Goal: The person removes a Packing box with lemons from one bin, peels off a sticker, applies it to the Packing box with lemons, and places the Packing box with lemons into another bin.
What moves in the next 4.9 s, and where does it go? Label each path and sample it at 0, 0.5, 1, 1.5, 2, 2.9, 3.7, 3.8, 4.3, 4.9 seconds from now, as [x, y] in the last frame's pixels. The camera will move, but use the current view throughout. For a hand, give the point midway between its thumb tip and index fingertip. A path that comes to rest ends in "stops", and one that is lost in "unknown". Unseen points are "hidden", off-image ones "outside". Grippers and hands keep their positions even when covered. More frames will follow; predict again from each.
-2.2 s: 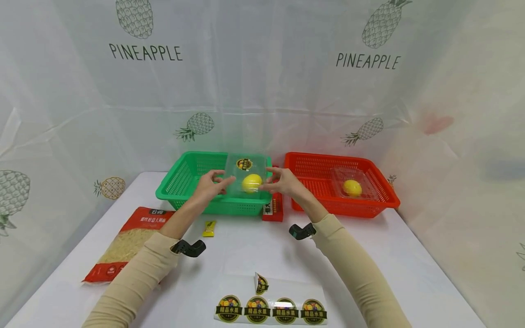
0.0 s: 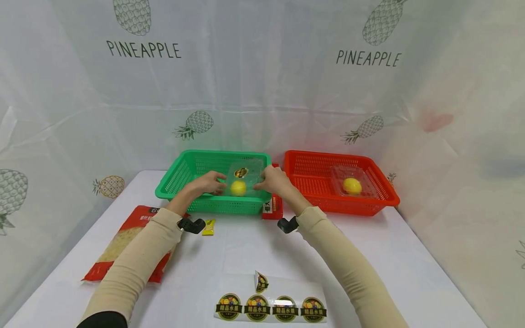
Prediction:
clear plastic box with lemon: [353, 182] [353, 182] [353, 182] [353, 182] [353, 182] [350, 181] [330, 182] [328, 181] stops
left hand: [226, 182] [227, 182] [241, 178] [267, 177] [294, 180] [320, 190] stops
right hand: [260, 187] [256, 188] [275, 178] [313, 175] [342, 177] [363, 191] [343, 189] [341, 189] [342, 184] [342, 183]

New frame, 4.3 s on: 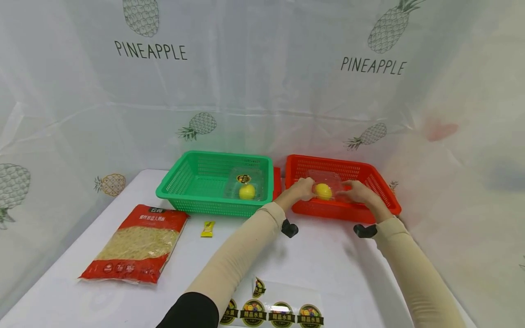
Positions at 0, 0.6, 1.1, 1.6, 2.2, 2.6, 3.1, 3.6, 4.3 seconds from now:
clear plastic box with lemon: [326, 186] [326, 186] [330, 183] [335, 178] [335, 178] [332, 178] [325, 182] [320, 196] [304, 213]
left hand: [319, 193] [320, 192] [323, 186] [325, 175] [323, 174] [320, 174] [312, 175] [301, 189] [277, 202]
right hand: [344, 190] [344, 189] [349, 185] [356, 178] [358, 178] [356, 174] [354, 174] [349, 177] [331, 201]

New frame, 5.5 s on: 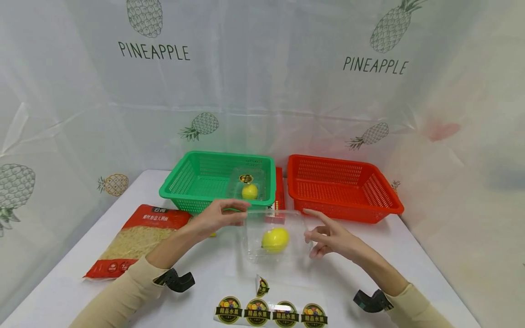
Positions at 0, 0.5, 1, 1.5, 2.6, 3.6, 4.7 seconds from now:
left hand: [248, 214] [248, 222] [249, 221] [248, 225] [249, 223] [261, 284] [260, 289]
right hand: [307, 226] [304, 232] [303, 233] [303, 234] [304, 232] [298, 257] [279, 297]

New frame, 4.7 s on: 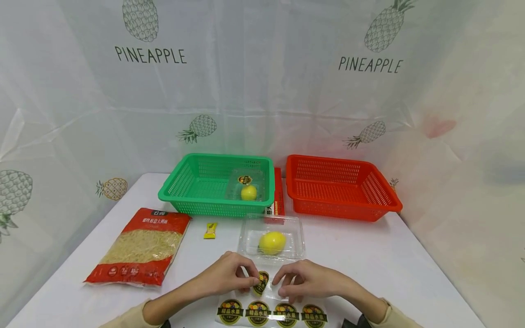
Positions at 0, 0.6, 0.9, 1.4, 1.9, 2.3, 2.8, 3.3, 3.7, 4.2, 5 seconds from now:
round black and gold sticker: [260, 282] [263, 273] [266, 263] [269, 242] [275, 234] [276, 229] stops
left hand: [260, 289] [266, 280] [270, 268] [271, 247] [271, 234] [270, 231] stops
right hand: [279, 296] [276, 280] [275, 262] [274, 250] [280, 241] [283, 232] stops

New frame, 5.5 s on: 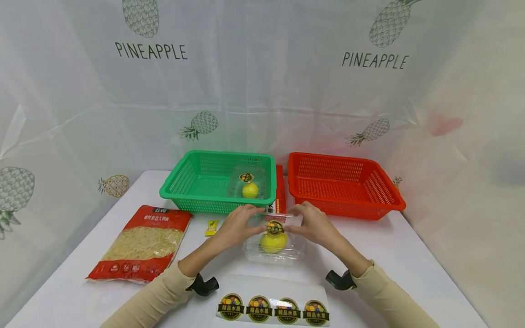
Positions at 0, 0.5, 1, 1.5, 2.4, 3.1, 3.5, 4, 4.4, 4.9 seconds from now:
left hand: [266, 222] [266, 223] [268, 220] [268, 223] [269, 222] [270, 222] [269, 223] [267, 223] [252, 218] [249, 219]
right hand: [287, 225] [286, 224] [283, 223] [282, 226] [282, 225] [284, 225] [283, 225] [288, 227] [298, 230] [300, 235]

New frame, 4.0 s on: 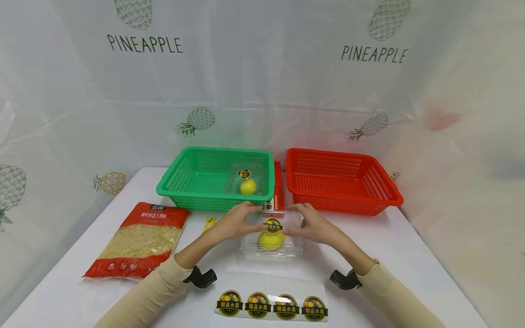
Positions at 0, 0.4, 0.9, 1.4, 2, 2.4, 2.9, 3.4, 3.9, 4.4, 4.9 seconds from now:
clear plastic box with lemon: [271, 237] [271, 237] [271, 237] [271, 238] [274, 235] [275, 227] [267, 204] [250, 193] [232, 178] [209, 170] [204, 171]
round black and gold sticker: [272, 225] [272, 225] [272, 225] [272, 226] [275, 224] [276, 216] [267, 195] [250, 182] [230, 165] [209, 156] [204, 158]
left hand: [265, 220] [250, 215] [247, 216] [247, 219] [247, 215] [242, 207] [232, 187] [220, 184] [201, 173] [186, 168] [182, 170]
right hand: [286, 224] [297, 227] [299, 232] [299, 233] [302, 230] [304, 222] [298, 200] [277, 179] [259, 155] [231, 159] [220, 168]

